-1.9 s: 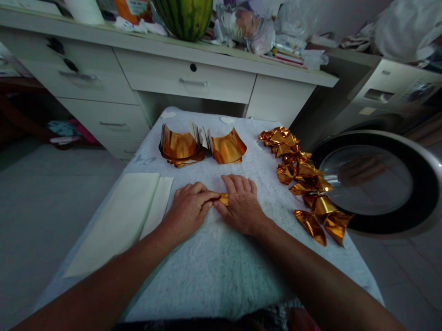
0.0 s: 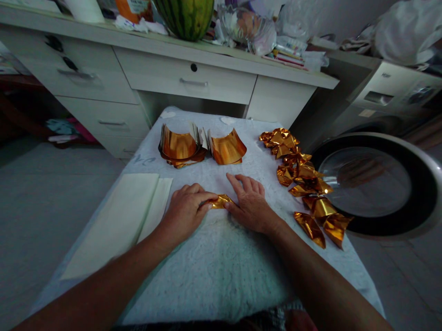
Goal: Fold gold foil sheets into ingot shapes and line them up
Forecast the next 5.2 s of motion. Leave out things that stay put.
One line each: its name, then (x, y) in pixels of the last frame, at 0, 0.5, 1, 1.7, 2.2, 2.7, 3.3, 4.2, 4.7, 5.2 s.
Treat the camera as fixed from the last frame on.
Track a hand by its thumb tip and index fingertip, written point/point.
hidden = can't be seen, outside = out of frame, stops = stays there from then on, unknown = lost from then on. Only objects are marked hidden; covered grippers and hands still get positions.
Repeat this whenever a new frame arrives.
gold foil ingot: (220, 201) (217, 201) (215, 194) (206, 180) (205, 180) (208, 181) (214, 187) (216, 191) stops
left hand: (210, 203)/(220, 199) (212, 209)/(220, 198) (210, 199)/(217, 194) (198, 185)/(203, 178) (199, 184)/(202, 179) (200, 185)/(203, 178) (206, 191)/(210, 184) (208, 195)/(214, 185) (205, 196)/(215, 181) (203, 198)/(214, 182)
right hand: (227, 203)/(228, 176) (232, 205)/(225, 199) (230, 199)/(226, 189) (225, 209)/(222, 206) (229, 202)/(224, 207) (249, 194)/(239, 192) (227, 199)/(226, 181) (232, 198)/(224, 194) (230, 195)/(223, 186) (228, 196)/(221, 188)

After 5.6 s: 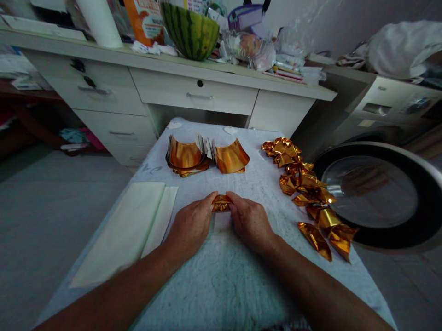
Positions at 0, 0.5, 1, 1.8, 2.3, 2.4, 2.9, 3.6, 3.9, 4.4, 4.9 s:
gold foil ingot: (221, 203) (219, 206) (220, 209) (227, 208) (230, 211) (230, 213) (230, 214) (230, 216) (230, 217) (231, 207) (226, 206)
left hand: (209, 208)/(218, 194) (206, 205)/(213, 203) (208, 201)/(215, 204) (217, 206)/(218, 208) (218, 214)/(218, 211) (219, 219)/(218, 216) (222, 220)/(212, 215) (222, 218)/(213, 213) (222, 219)/(213, 215) (219, 218)/(224, 223) (217, 208)/(216, 200)
right hand: (231, 205)/(224, 195) (230, 212)/(230, 187) (233, 209)/(231, 212) (248, 209)/(243, 207) (249, 208)/(242, 207) (249, 208)/(243, 206) (246, 209)/(242, 207) (243, 214)/(242, 212) (242, 216)/(243, 208) (239, 199)/(240, 202) (237, 202)/(237, 203)

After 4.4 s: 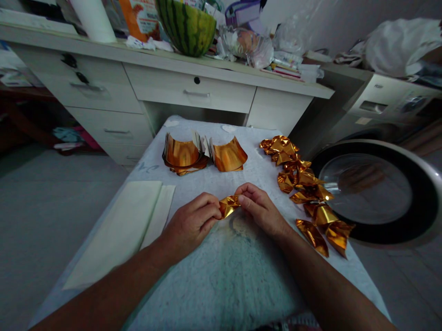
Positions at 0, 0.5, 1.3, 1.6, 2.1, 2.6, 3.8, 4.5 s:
gold foil ingot: (229, 205) (224, 204) (220, 205) (220, 205) (220, 206) (220, 204) (219, 200) hidden
left hand: (217, 216)/(222, 221) (215, 206)/(214, 198) (211, 204)/(214, 203) (211, 204)/(214, 204) (211, 204)/(214, 204) (211, 201)/(214, 200) (210, 196)/(213, 196) (211, 201)/(210, 188)
right hand: (236, 197)/(238, 200) (235, 200)/(235, 201) (232, 206)/(228, 205) (232, 206)/(228, 205) (231, 207)/(229, 206) (231, 206)/(228, 203) (237, 206)/(229, 208) (270, 176)/(274, 163)

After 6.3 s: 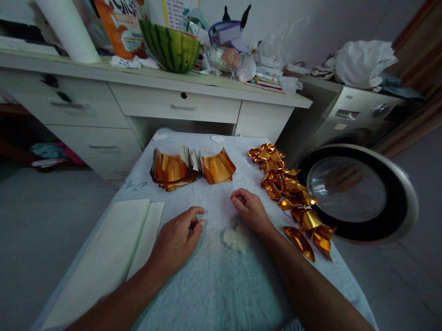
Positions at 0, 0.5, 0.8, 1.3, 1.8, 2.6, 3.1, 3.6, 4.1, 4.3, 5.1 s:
gold foil sheet: (218, 167) (218, 167) (218, 168) (228, 177) (217, 192) (213, 215) (208, 221) (205, 225) (206, 216) (209, 218) (212, 218)
left hand: (204, 220)/(206, 214) (203, 221)/(207, 217) (201, 222)/(206, 219) (203, 219)/(206, 222) (202, 217)/(205, 216) (193, 206)/(195, 195) (197, 210)/(191, 194) unknown
right hand: (233, 200)/(231, 202) (228, 172)/(237, 168) (235, 164)/(235, 168) (250, 170)/(248, 176) (244, 186)/(243, 186) (244, 201)/(238, 198) (228, 229)/(221, 224) (225, 237)/(213, 225) (220, 210)/(224, 215) (220, 204)/(225, 208) (220, 206)/(224, 191)

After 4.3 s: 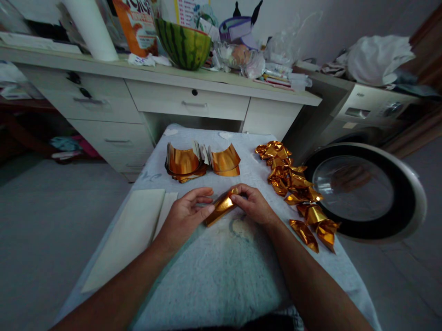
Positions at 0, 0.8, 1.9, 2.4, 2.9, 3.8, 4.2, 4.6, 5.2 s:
left hand: (214, 205)/(212, 191) (212, 205)/(211, 196) (213, 205)/(211, 209) (209, 201)/(207, 207) stops
right hand: (230, 196)/(233, 200) (230, 198)/(233, 184) (232, 198)/(233, 196) stops

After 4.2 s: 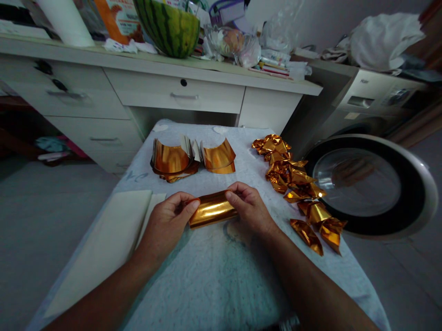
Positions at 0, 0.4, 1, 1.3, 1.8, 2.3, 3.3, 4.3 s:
left hand: (200, 201)/(198, 207) (200, 201)/(198, 207) (199, 201)/(197, 207) (200, 201)/(198, 207) (200, 203)/(199, 208) (199, 208)/(199, 206) (208, 218)/(210, 216) (199, 232)/(211, 214)
right hand: (225, 192)/(228, 199) (224, 194)/(228, 199) (224, 193)/(227, 199) (225, 193)/(229, 199) (226, 194)/(225, 201) (225, 198)/(225, 204) (223, 200)/(219, 203) (208, 226)/(219, 204)

